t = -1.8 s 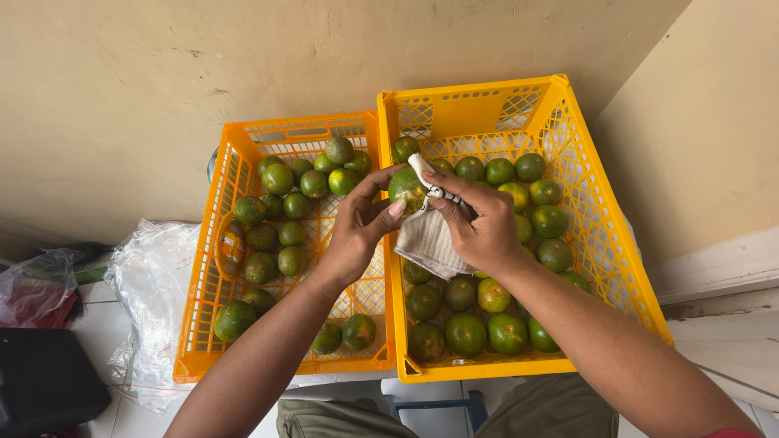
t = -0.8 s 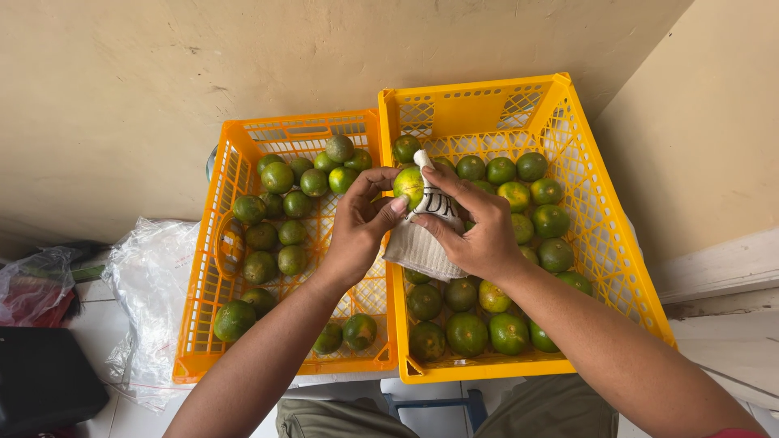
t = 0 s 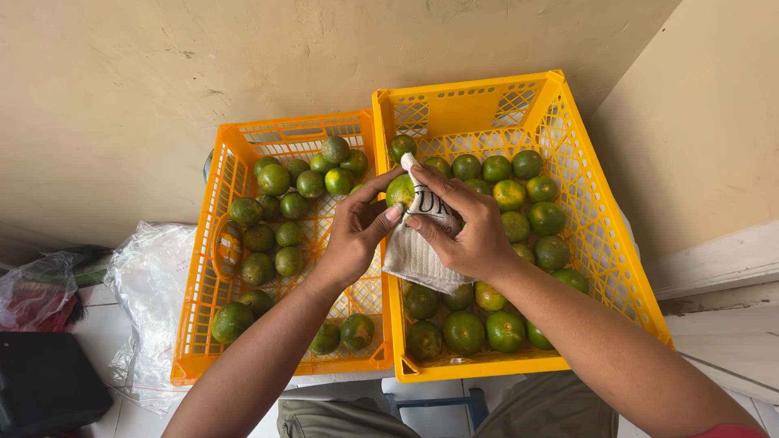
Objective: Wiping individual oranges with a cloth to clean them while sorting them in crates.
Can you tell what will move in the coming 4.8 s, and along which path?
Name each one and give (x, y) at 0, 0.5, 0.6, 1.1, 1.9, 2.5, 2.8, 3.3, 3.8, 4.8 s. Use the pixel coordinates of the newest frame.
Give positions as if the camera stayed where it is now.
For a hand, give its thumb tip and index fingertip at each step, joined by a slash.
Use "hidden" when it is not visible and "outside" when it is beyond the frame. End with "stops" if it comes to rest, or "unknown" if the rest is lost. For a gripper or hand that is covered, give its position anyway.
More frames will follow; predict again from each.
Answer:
green orange with yellow patch: (403, 193) (396, 187) (397, 187) (392, 183) (398, 201) stops
white printed cloth: (421, 237) (414, 218) (413, 218) (412, 218) (415, 236) (414, 220) (424, 245) (418, 241) (417, 237) (417, 225)
left hand: (404, 207)/(408, 168) (401, 203)/(392, 172) (401, 204)/(392, 175) (391, 193)/(388, 163) (384, 192)/(390, 183) (380, 188)/(392, 169) (400, 196)/(406, 168) (402, 203)/(407, 173) (383, 183)/(408, 175) (396, 205)/(387, 184)
right hand: (410, 218)/(411, 169) (406, 215)/(398, 178) (407, 216)/(403, 176) (409, 213)/(396, 179) (407, 218)/(399, 168) (408, 215)/(395, 182) (419, 206)/(411, 165) (408, 216)/(405, 170) (404, 223)/(400, 176) (419, 204)/(395, 173)

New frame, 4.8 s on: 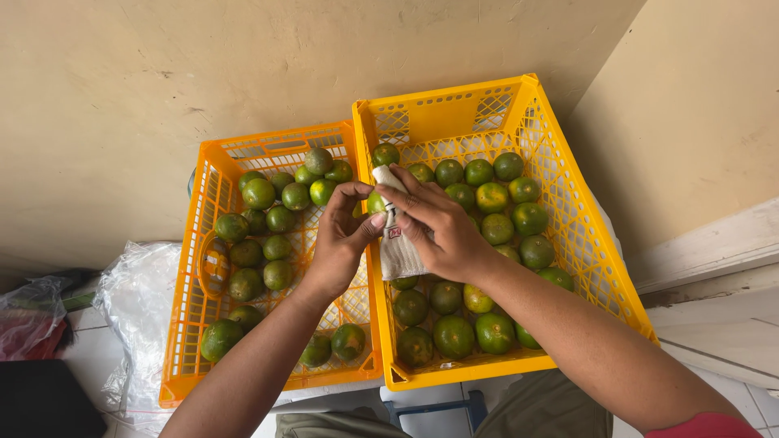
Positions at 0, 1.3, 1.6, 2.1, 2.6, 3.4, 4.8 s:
white printed cloth: (397, 234) (407, 251) (392, 233) (399, 247) (398, 233) (398, 241) (407, 258)
left hand: (378, 214)/(368, 194) (389, 216)/(390, 176) (369, 200)/(379, 187) (355, 194)/(372, 189) (374, 208)/(379, 188) (376, 206)/(376, 191) (379, 203)/(383, 197)
right hand: (398, 213)/(373, 184) (393, 215)/(388, 164) (381, 233)/(368, 192) (383, 235)/(373, 185) (387, 227)/(377, 180) (390, 220)/(379, 190) (394, 223)/(386, 171)

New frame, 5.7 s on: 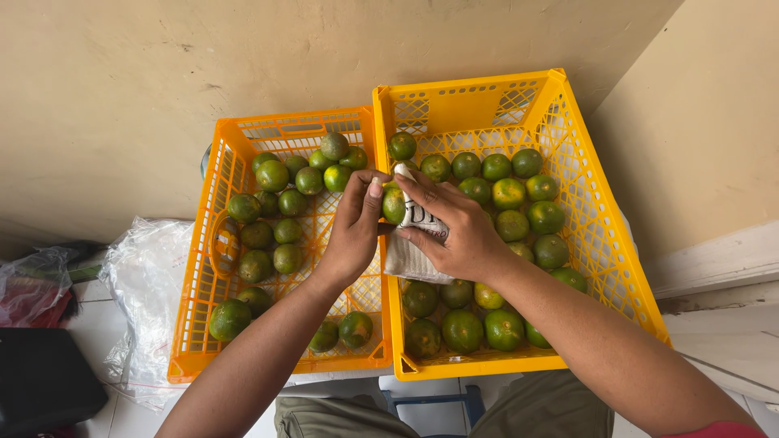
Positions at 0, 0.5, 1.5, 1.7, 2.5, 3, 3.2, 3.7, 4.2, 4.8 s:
green orange with yellow patch: (396, 203) (404, 191) (401, 204) (396, 191) (386, 178) (406, 200) (413, 203) (437, 168) (441, 132) (434, 146)
white printed cloth: (417, 237) (423, 247) (422, 236) (428, 214) (465, 269) stops
left hand: (371, 185)/(390, 175) (400, 202)/(402, 162) (402, 196)/(412, 182) (399, 192)/(393, 164) (388, 185)/(380, 150) (420, 230)/(385, 185) (434, 237)/(393, 193) (427, 210)/(410, 171) (410, 175)/(408, 146) (418, 172)/(413, 154)
right hand: (398, 229)/(390, 171) (410, 219)/(413, 159) (400, 233)/(393, 173) (425, 209)/(428, 157) (412, 233)/(415, 218) (421, 206)/(405, 178) (419, 210)/(417, 177) (436, 170)/(451, 149) (437, 128)/(450, 119) (431, 143)/(440, 134)

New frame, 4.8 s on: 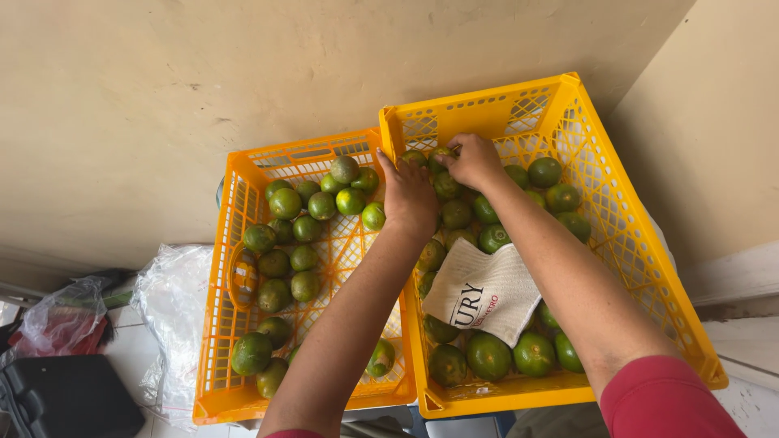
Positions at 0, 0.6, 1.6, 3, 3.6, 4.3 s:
white printed cloth: (483, 291) (483, 291) (483, 291) (483, 291) (460, 305) (477, 246)
pale green orange: (306, 286) (306, 286) hidden hidden (298, 227) (409, 197)
left hand: (427, 190)/(421, 171) (425, 185)/(419, 170) (301, 275)/(287, 242) (301, 248)/(301, 245) (283, 223)/(296, 197) (398, 197)/(406, 163)
right hand: (439, 157)/(448, 146) (441, 153)/(449, 143) (301, 259)/(291, 234) (303, 270)/(294, 247) (413, 332)/(448, 309) (488, 208)/(480, 203)

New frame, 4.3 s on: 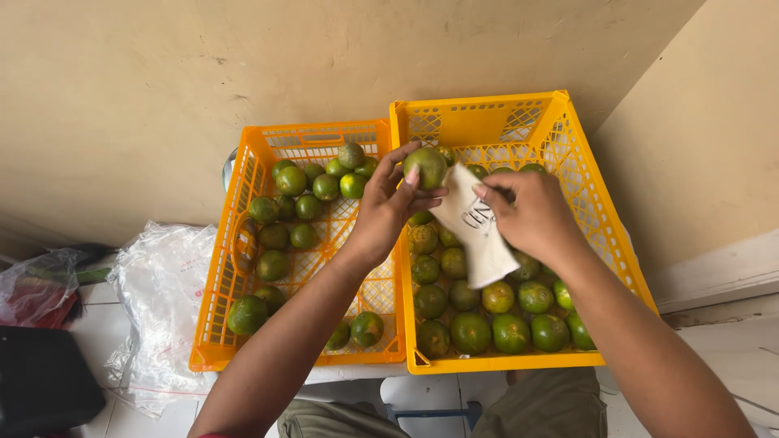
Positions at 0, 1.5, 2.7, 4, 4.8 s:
white printed cloth: (476, 224) (453, 218) (451, 223) (443, 217) (447, 217)
pale green orange: (425, 169) (426, 191) (429, 190) stops
left hand: (413, 171)/(421, 145) (417, 190)/(423, 177) (429, 200)/(430, 165) (403, 186)/(416, 174) (420, 196)/(425, 170)
right hand: (488, 192)/(481, 189) (443, 206)/(437, 169) (445, 202)/(440, 167) (434, 210)/(430, 167) (449, 199)/(441, 155)

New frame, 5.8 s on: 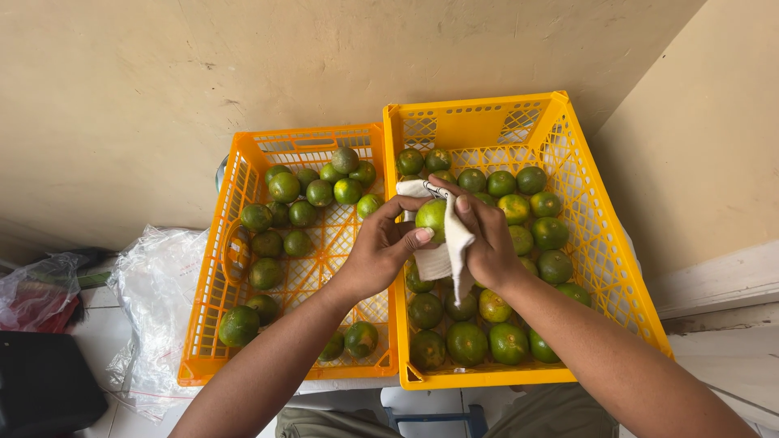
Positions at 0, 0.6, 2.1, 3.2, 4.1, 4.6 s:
white printed cloth: (447, 243) (440, 241) (439, 241) (433, 237) (430, 221) (426, 231)
pale green orange: (433, 220) (424, 213) (418, 211) (417, 204) (414, 199) (411, 217)
left hand: (430, 229)/(435, 207) (424, 219)/(427, 206) (411, 208)/(413, 211) (421, 217)/(416, 196) (411, 210)/(412, 178) (399, 204)/(409, 195)
right hand: (461, 197)/(427, 174) (455, 210)/(432, 176) (435, 219)/(428, 186) (434, 211)/(424, 180) (426, 220)/(420, 195) (417, 231)/(408, 205)

